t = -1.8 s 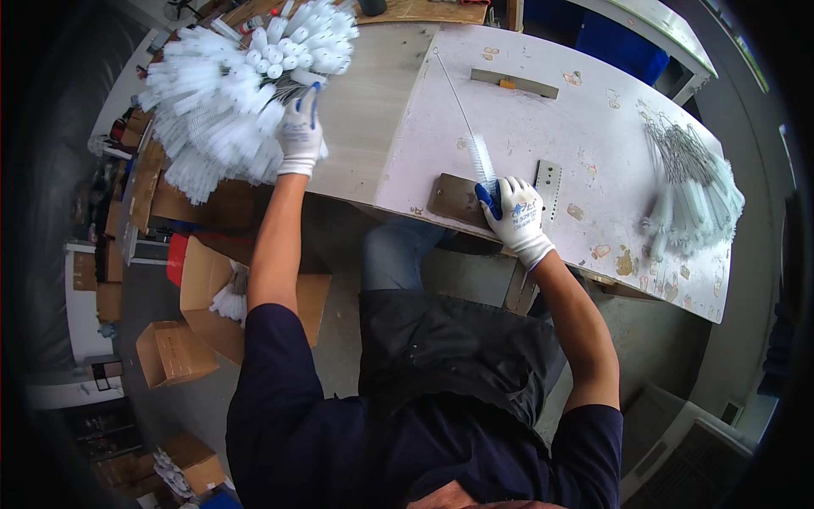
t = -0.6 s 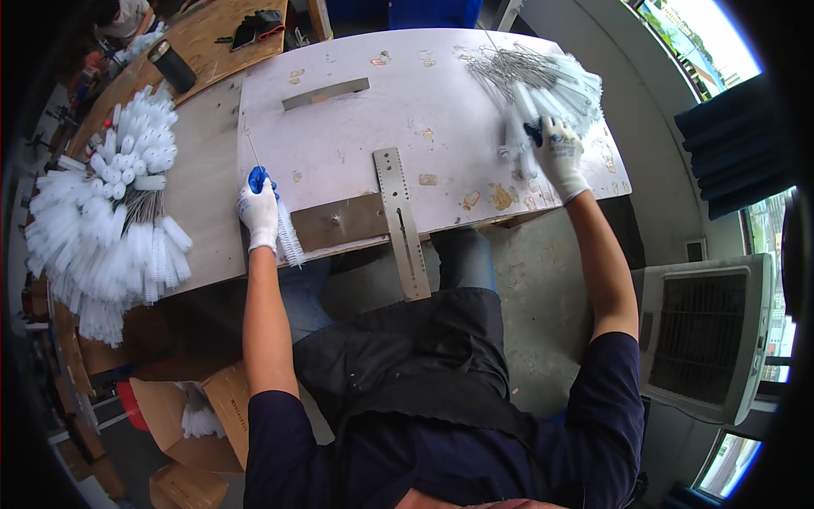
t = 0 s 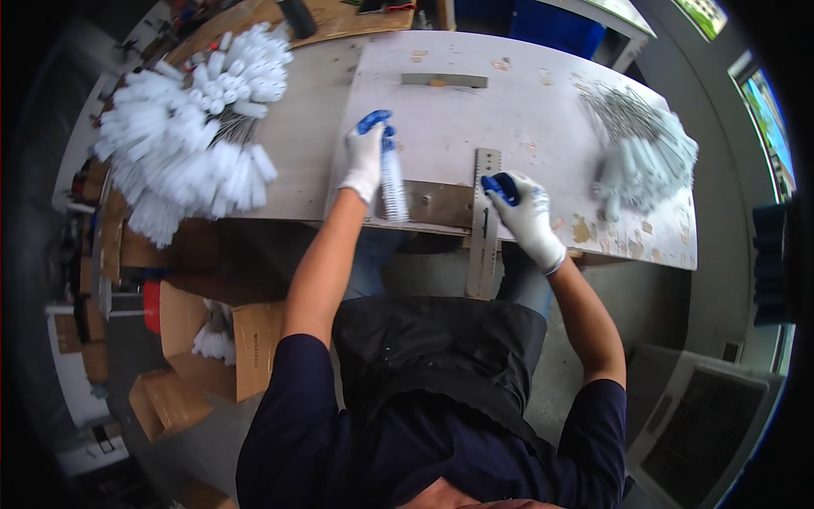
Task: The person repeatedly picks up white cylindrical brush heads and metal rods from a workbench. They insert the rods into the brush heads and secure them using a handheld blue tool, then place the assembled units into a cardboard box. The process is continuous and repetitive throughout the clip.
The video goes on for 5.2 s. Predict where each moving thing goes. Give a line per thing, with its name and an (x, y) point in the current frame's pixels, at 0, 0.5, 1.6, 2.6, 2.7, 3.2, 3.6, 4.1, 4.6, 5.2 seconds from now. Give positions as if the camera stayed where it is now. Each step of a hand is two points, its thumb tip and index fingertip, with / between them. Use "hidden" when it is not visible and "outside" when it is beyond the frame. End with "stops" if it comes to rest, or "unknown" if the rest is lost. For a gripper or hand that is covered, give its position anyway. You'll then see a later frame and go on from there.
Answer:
white bristle brush with wire stem: (393, 185) (424, 155) (425, 158) (431, 160) (432, 161) (417, 201) (456, 252) (410, 222) (404, 201) (428, 192)
left hand: (384, 125)/(390, 115) (411, 103)/(420, 100) (428, 120)/(440, 116) (439, 135)/(447, 131) (440, 134)/(448, 131) (401, 171)/(409, 167) (448, 241)/(460, 245) (388, 237)/(393, 242) (355, 217)/(360, 206) (412, 135)/(419, 132)
right hand: (487, 187)/(494, 184) (420, 163)/(430, 170) (421, 160)/(431, 166) (437, 198)/(427, 183) (437, 200)/(429, 185) (434, 208)/(449, 206) (432, 196)/(446, 206) (437, 221)/(444, 197) (432, 209)/(444, 199) (439, 218)/(446, 200)

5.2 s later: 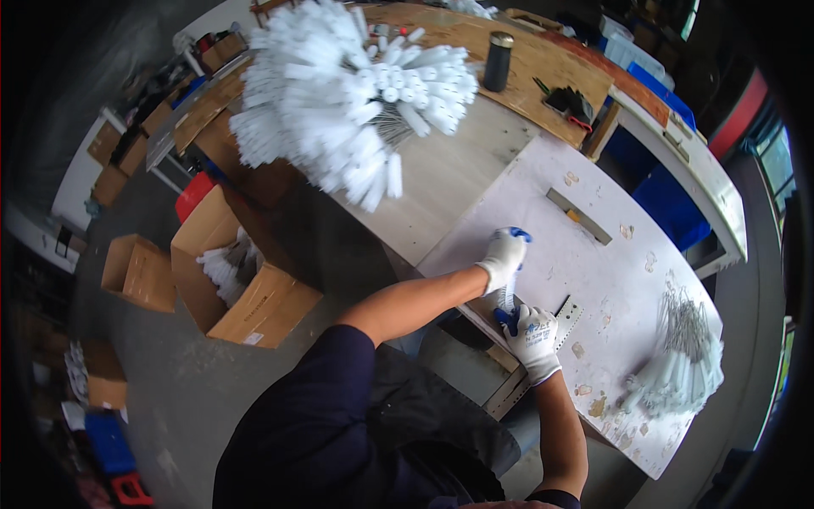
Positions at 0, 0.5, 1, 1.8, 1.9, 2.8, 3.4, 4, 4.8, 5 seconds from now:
white bristle brush with wire stem: (506, 296) (517, 282) (503, 272) (688, 359) (691, 371) hidden hidden hidden hidden hidden
white bristle brush with wire stem: hidden hidden (379, 187) (466, 253) (468, 254) (536, 278) (524, 276) (524, 274) (526, 278) (524, 282)
white bristle brush with wire stem: hidden hidden hidden (470, 208) (473, 207) (498, 204) stops
white bristle brush with wire stem: hidden hidden hidden (422, 212) (424, 213) (386, 202) stops
white bristle brush with wire stem: hidden hidden hidden (402, 209) (404, 209) (371, 192) stops
white bristle brush with wire stem: hidden hidden hidden (378, 196) (356, 189) stops
left hand: (526, 241)/(532, 243) (503, 205)/(494, 203) (383, 154)/(379, 156) (466, 223)/(465, 223) (466, 221)/(465, 226) (457, 206)/(461, 205) (540, 250)/(546, 249) (540, 248)/(545, 246) (541, 254)/(547, 249) (540, 259)/(545, 253)
right hand: (501, 324)/(516, 313) (502, 308)/(518, 304) (493, 304)/(510, 295) (679, 377)/(693, 367) (690, 383)/(704, 377) (531, 289)/(525, 291) (526, 279)/(524, 284) (529, 275)/(526, 281) (529, 280)/(527, 285) (524, 288)/(530, 290)

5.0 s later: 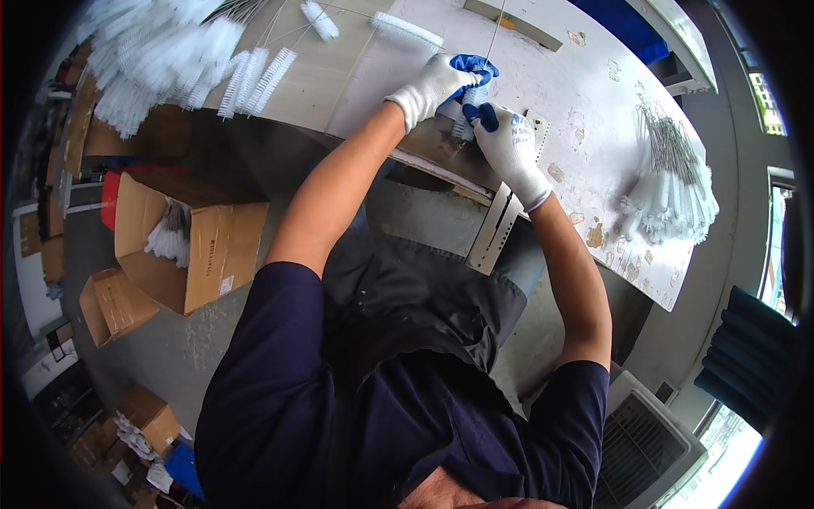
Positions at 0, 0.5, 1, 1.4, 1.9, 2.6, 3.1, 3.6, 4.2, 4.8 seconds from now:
white bristle brush with wire stem: (471, 109) (476, 104) (459, 126) (479, 203) (463, 173) (426, 155) (418, 143) (437, 117) (458, 110) (452, 111)
left hand: (482, 80)/(487, 72) (489, 85)/(485, 79) (477, 82)/(480, 81) (477, 181)/(485, 182) (442, 170)/(443, 189) (392, 163)/(392, 142) (366, 146)/(377, 135) (421, 63)/(429, 54) (478, 62)/(478, 66) (293, 53)/(287, 43)
right hand: (473, 117)/(480, 118) (471, 147)/(464, 121) (465, 153)/(474, 155) (473, 139)/(489, 148) (464, 145)/(475, 155) (456, 165)/(476, 150) (453, 158)/(470, 143) (453, 157)/(470, 143) (446, 141)/(466, 140) (444, 145)/(464, 142)

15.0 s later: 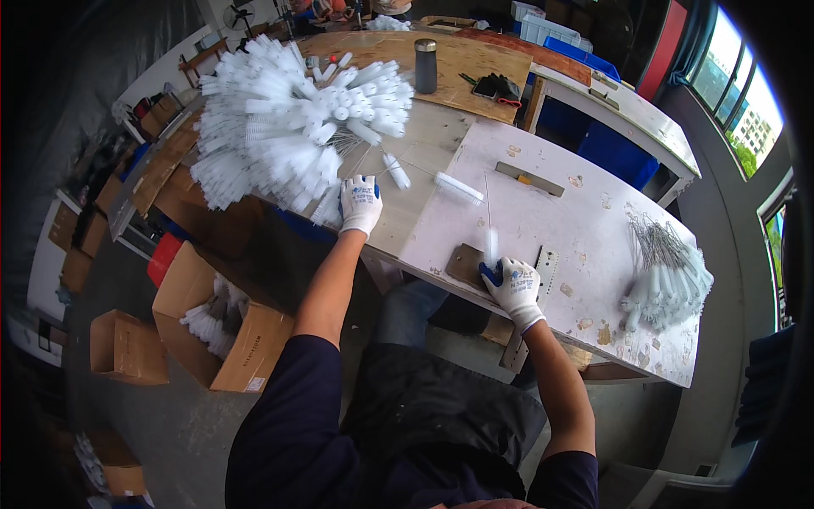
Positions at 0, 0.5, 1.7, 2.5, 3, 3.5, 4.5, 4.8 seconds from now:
white bristle brush with wire stem: (459, 190) (459, 190) (459, 190) (446, 211) (446, 249) (451, 251) (443, 250) (474, 239)
left hand: (376, 185)/(372, 182) (376, 185)/(372, 181) (383, 185)/(379, 168) (455, 186)/(443, 181) (456, 209)/(453, 185) (457, 213)/(459, 192) (450, 211)/(454, 194) (477, 199)/(474, 181)
right hand: (484, 271)/(501, 274) (485, 272)/(501, 273) (484, 270)/(501, 274) (482, 274)/(497, 276) (478, 274)/(495, 272) (490, 258)/(498, 256) (591, 274)/(598, 274) (491, 256)/(499, 260)

